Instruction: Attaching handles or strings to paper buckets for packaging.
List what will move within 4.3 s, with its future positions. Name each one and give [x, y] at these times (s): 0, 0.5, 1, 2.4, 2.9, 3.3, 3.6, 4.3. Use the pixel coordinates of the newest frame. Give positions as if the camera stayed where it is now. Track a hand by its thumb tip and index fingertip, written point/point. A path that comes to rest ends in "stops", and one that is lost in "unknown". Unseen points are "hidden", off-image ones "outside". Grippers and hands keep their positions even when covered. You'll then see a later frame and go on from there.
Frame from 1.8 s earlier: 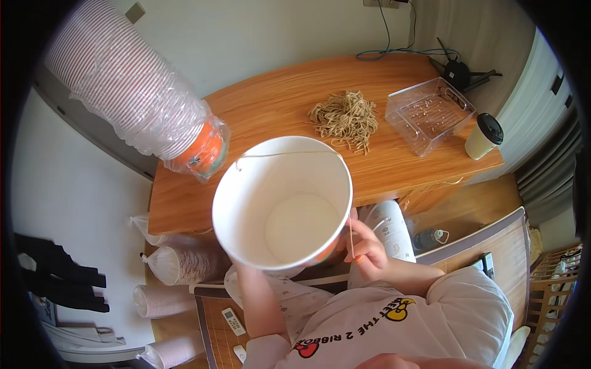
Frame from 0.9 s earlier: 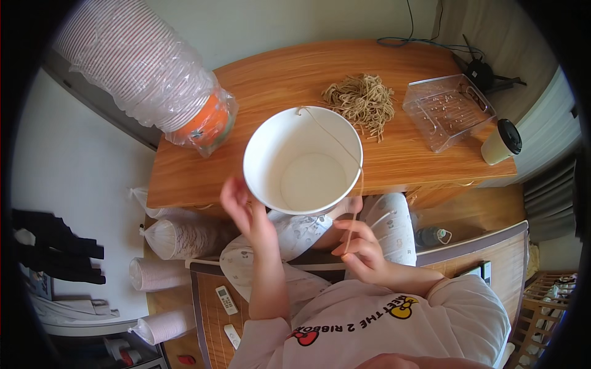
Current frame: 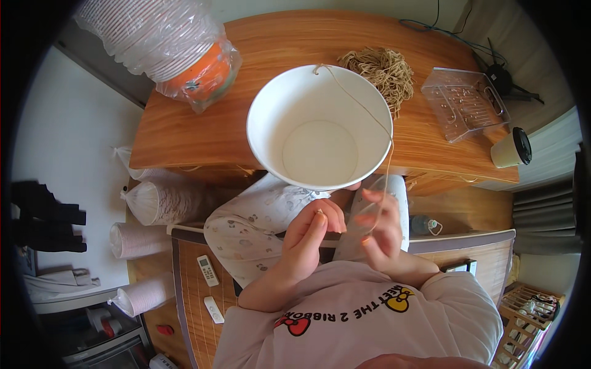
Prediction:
tan twine string: [392, 143] [359, 157] [361, 150] [359, 149] [351, 140] [347, 136] [355, 147] [355, 145]
left hand: [322, 213]/[336, 228] [337, 217]/[336, 214] [331, 218]/[329, 217] [318, 203]/[313, 206] [320, 191]/[315, 194] [326, 199]/[309, 187] [309, 198]/[327, 194] [324, 200]/[324, 191]
right hand: [358, 238]/[363, 220] [363, 246]/[405, 251] [345, 221]/[358, 203] [360, 208]/[378, 188] [337, 197]/[330, 181] [345, 203]/[329, 183] [339, 236]/[339, 243] [340, 215]/[347, 206]

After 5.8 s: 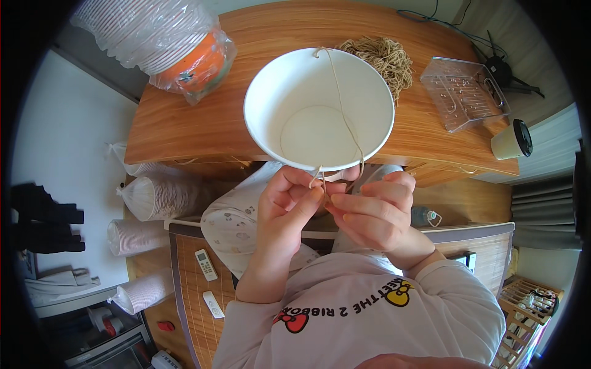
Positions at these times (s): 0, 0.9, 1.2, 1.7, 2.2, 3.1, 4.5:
left hand: [312, 188]/[313, 181] [318, 203]/[314, 192] [310, 197]/[301, 187] [306, 189]/[301, 187] [305, 190]/[298, 185] [302, 193]/[296, 186] [311, 198]/[306, 194]
right hand: [340, 206]/[349, 210] [333, 203]/[342, 202] [329, 201]/[333, 199] [327, 202]/[331, 201] [330, 210]/[334, 205] [319, 200]/[341, 206] [321, 197]/[340, 201]

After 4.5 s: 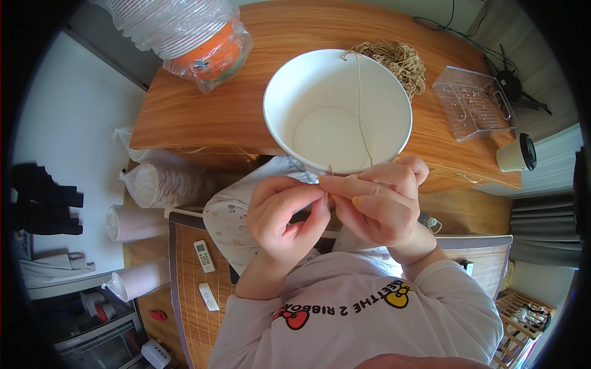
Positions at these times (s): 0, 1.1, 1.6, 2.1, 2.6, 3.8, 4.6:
tan twine string: [363, 136] [369, 135] [369, 134] [371, 127] stops
left hand: [321, 194]/[318, 190] [328, 195]/[326, 187] [328, 195]/[325, 187] [327, 192]/[325, 184] [333, 190]/[330, 184] [330, 187]/[331, 179] [334, 189]/[335, 181]
right hand: [332, 194]/[353, 198] [342, 197]/[352, 197] [342, 195]/[354, 196] [343, 189]/[358, 191] [345, 190]/[358, 188] [346, 184]/[366, 171] [348, 198]/[368, 182]

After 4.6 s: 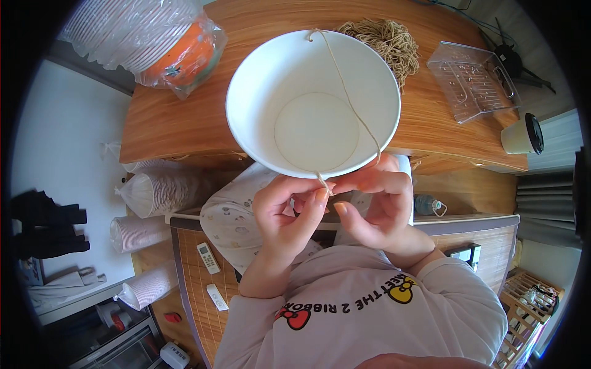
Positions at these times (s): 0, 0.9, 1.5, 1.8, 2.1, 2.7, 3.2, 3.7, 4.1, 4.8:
orange Halloween paper bucket: [313, 105] [312, 104] [313, 104] [314, 105] [313, 106] [314, 102] [315, 105] [327, 136] [329, 153] outside
tan twine string: [360, 119] [359, 118] [361, 116] [361, 115] [360, 118] [360, 113] [361, 121] [399, 96] [353, 71] hidden
left hand: [322, 191]/[322, 183] [316, 185]/[320, 179] [315, 183]/[321, 181] [314, 186]/[318, 179] [312, 187]/[316, 181] [335, 197]/[332, 188] [314, 190]/[319, 181] [321, 223]/[322, 210] [325, 231]/[325, 219] [241, 195]/[233, 184]
right hand: [338, 200]/[358, 183] [340, 200]/[358, 188] [328, 202]/[354, 185] [335, 198]/[352, 185] [339, 202]/[355, 195] [337, 203]/[352, 196] [344, 206]/[351, 204] [415, 150]/[400, 107] [393, 119]/[365, 75] unknown

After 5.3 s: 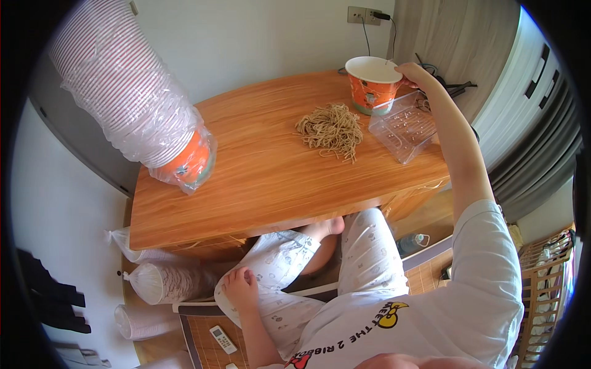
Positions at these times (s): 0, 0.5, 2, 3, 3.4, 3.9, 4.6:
tan twine string: [388, 83] [380, 94] stops
orange Halloween paper bucket: hidden hidden hidden [312, 189] [310, 224] [304, 249] [264, 215]
left hand: [249, 273]/[245, 270] [257, 268]/[255, 267] [254, 265]/[252, 266] [249, 269]/[243, 264] [329, 286]/[243, 240] [325, 282]/[240, 246] [298, 263]/[227, 243]
right hand: [394, 67]/[393, 73] [393, 19]/[395, 21] unknown

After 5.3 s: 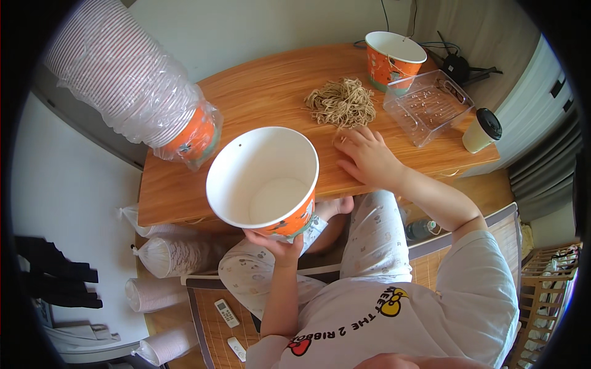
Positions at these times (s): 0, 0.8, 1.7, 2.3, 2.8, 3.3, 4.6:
orange Halloween paper bucket: [264, 184] [288, 171] stops
tan twine string: [340, 138] hidden [325, 257] [327, 249] [329, 241] [328, 243] [312, 220]
left hand: [301, 232]/[239, 221] [308, 219]/[255, 205] [316, 233]/[331, 233] [321, 239]/[330, 250] [330, 241]/[330, 234] [324, 244]/[323, 237] [311, 224]/[307, 230]
right hand: [343, 164]/[340, 146] [439, 300]/[438, 300] [343, 282]/[347, 280] [333, 272]/[330, 267] [329, 242]/[330, 232] [332, 241]/[329, 237] [337, 225]/[343, 212]

